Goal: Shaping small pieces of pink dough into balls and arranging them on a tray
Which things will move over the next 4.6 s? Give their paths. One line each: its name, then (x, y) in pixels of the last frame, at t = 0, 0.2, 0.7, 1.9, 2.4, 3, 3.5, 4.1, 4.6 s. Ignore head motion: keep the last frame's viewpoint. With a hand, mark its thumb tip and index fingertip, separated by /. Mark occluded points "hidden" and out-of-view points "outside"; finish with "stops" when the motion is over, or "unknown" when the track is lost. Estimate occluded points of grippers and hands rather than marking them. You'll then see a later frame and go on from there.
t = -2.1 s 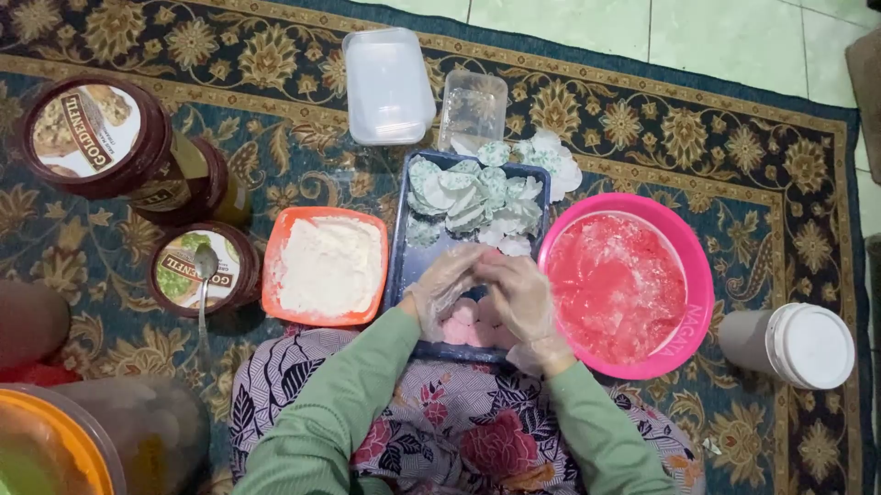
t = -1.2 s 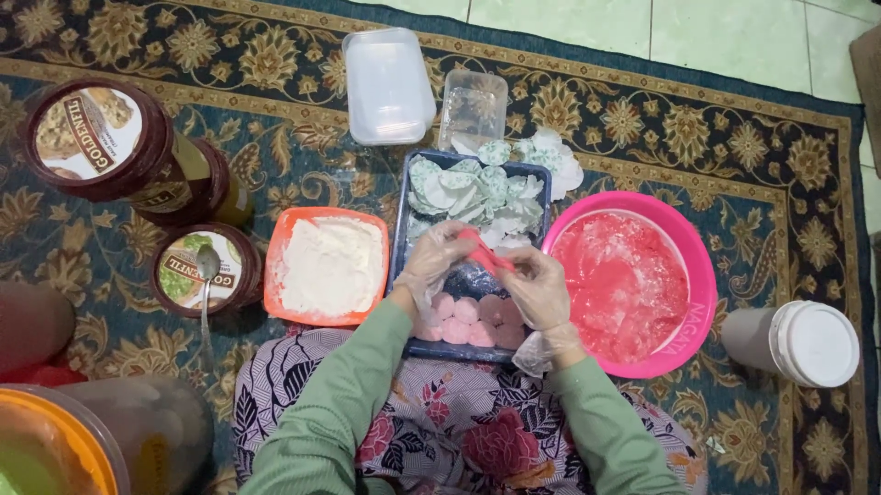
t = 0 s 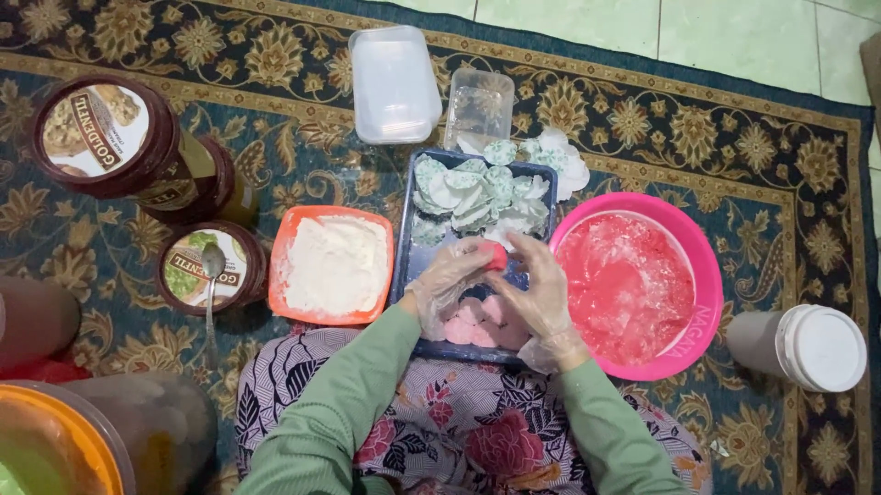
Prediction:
left hand: (495, 249)/(499, 245) (508, 262)/(503, 252) (470, 229)/(470, 224) (497, 255)/(496, 247) (466, 233)/(468, 226) (491, 245)/(500, 244) (496, 256)/(495, 246) (466, 228)/(465, 222) (497, 261)/(497, 247)
right hand: (483, 275)/(509, 232) (483, 274)/(492, 253) (509, 264)/(516, 254) (499, 274)/(498, 261) (514, 256)/(522, 247) (487, 274)/(517, 232) (493, 276)/(499, 264) (532, 247)/(545, 230) (516, 257)/(518, 242)

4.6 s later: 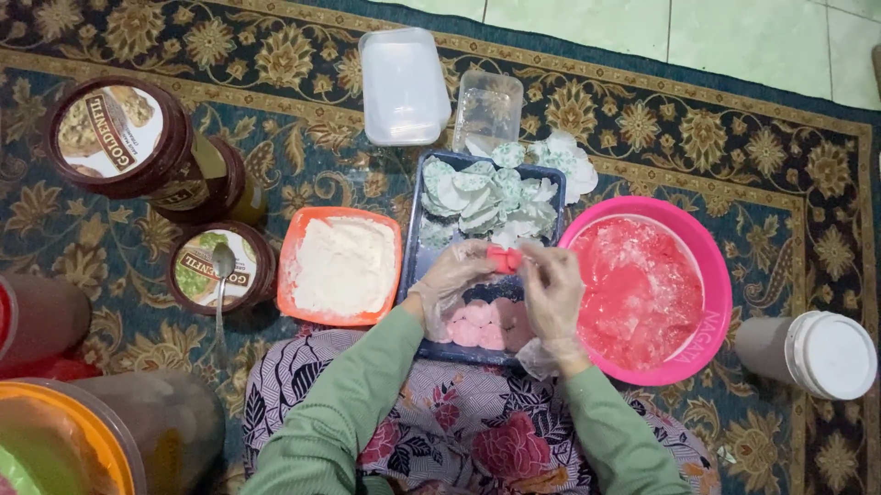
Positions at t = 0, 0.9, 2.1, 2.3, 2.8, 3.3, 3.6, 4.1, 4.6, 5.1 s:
left hand: (503, 264)/(503, 250) (493, 253)/(500, 244) (489, 247)/(495, 239) (484, 244)/(489, 234) (488, 246)/(494, 235) (495, 258)/(500, 248) (496, 258)/(503, 251) (485, 246)/(492, 238) (479, 234)/(488, 231) (505, 255)/(513, 247)
right hand: (522, 260)/(524, 245) (529, 249)/(531, 234) (525, 258)/(525, 258) (545, 247)/(535, 258) (545, 246)/(540, 255) (513, 264)/(515, 263) (513, 266)/(517, 243) (530, 254)/(540, 247) (545, 252)/(542, 235) (489, 277)/(495, 257)

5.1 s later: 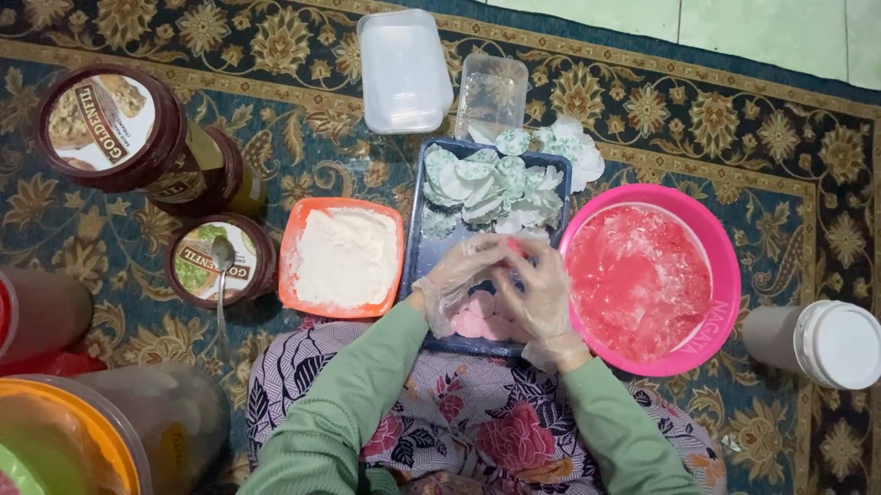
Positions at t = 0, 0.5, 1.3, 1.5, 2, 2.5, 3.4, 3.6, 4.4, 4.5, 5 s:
left hand: (508, 247)/(517, 239) (506, 242)/(511, 244) (509, 258)/(506, 242) (499, 246)/(498, 231) (502, 241)/(509, 232) (510, 256)/(510, 241) (497, 249)/(500, 222) (508, 259)/(508, 237) (513, 249)/(515, 255) (510, 247)/(514, 252) (499, 233)/(492, 226)
right hand: (492, 270)/(498, 249) (495, 269)/(517, 236) (502, 261)/(514, 243) (526, 253)/(533, 244) (541, 245)/(542, 235) (508, 261)/(529, 228) (516, 259)/(529, 232) (506, 266)/(517, 244) (520, 264)/(514, 251) (512, 270)/(511, 246) (535, 250)/(538, 241)

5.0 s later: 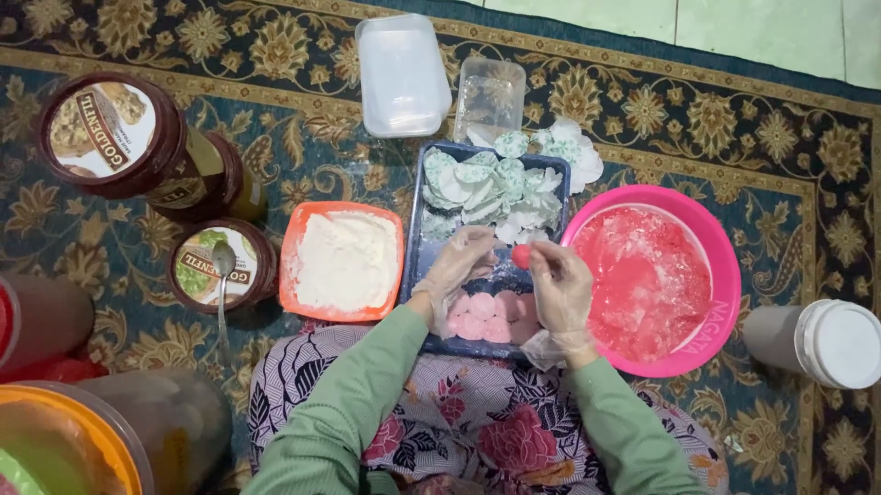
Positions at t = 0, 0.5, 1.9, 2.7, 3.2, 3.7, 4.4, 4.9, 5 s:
small piece of pink dough: (522, 256) (510, 261) (510, 268) (503, 269) (506, 263) (502, 274) (516, 257) (463, 259) (428, 250)
left hand: (498, 235)/(491, 228) (512, 258)/(507, 250) (515, 261)/(527, 254) (511, 259)/(504, 237) (512, 248)/(518, 245) (510, 264)/(514, 257) (531, 294)/(520, 216) (469, 248)/(469, 229) (436, 235)/(437, 224)
right hand: (533, 251)/(536, 242) (513, 259)/(519, 250) (515, 263)/(517, 253) (504, 263)/(511, 256) (507, 264)/(520, 239) (511, 266)/(515, 252) (512, 260)/(522, 240) (525, 262)/(552, 226) (539, 267)/(580, 227)

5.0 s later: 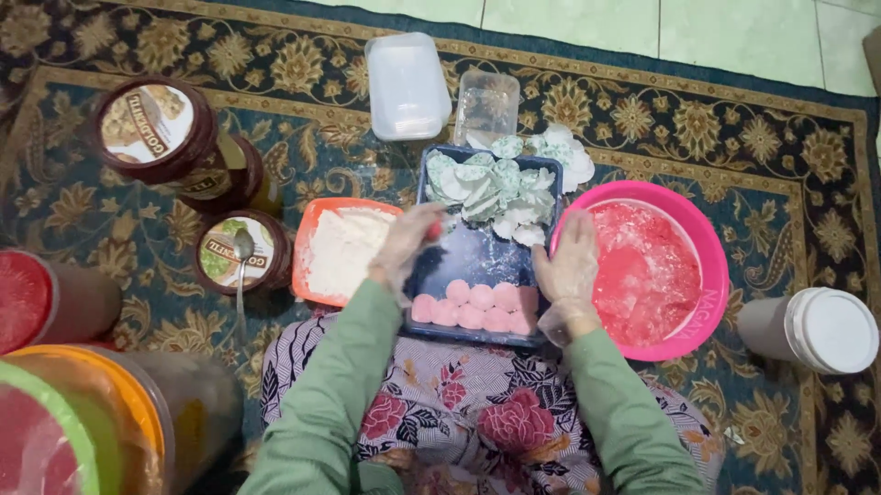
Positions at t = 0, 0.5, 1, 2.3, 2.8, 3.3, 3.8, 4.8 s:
small piece of pink dough: (434, 230) (377, 261) hidden (387, 255) (389, 260) hidden hidden hidden
left hand: (441, 215)/(442, 207) (383, 226)/(392, 219) (377, 244)/(376, 255) (378, 252)/(379, 252) (384, 260)/(382, 250) (373, 237)/(370, 229) (382, 250)/(379, 238) (379, 208)/(368, 228)

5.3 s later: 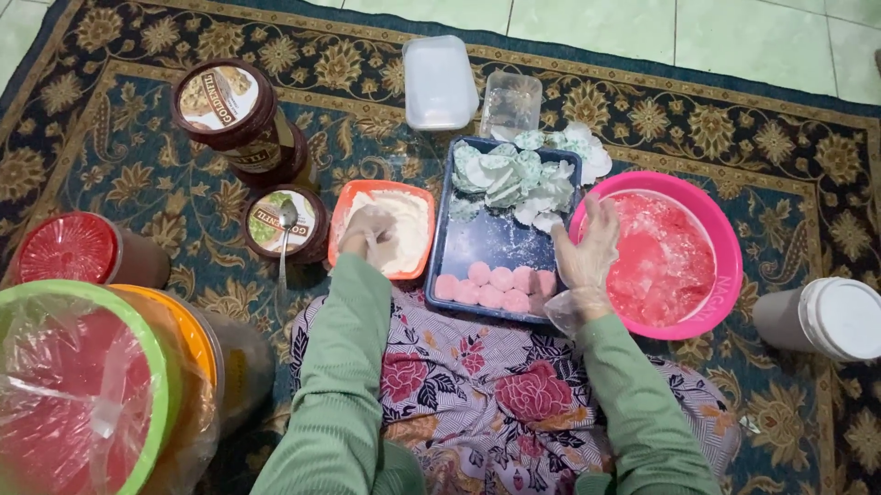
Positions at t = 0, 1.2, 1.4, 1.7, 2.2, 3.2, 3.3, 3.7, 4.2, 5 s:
left hand: (389, 217)/(387, 221) (383, 227)/(379, 223) (396, 201)/(389, 213) (400, 203)/(393, 214) (392, 215)/(389, 212) (489, 228)/(528, 214) (477, 222)/(515, 210) (490, 237)/(494, 215) (479, 175)/(514, 170) (495, 233)/(513, 199)
right hand: (554, 227)/(587, 198) (554, 227)/(591, 194) (551, 228)/(587, 195) (551, 227)/(587, 194) (538, 229)/(568, 196) (504, 237)/(512, 214) (485, 242)/(498, 215) (503, 234)/(512, 205) (472, 278)/(476, 239) (471, 272)/(477, 235)

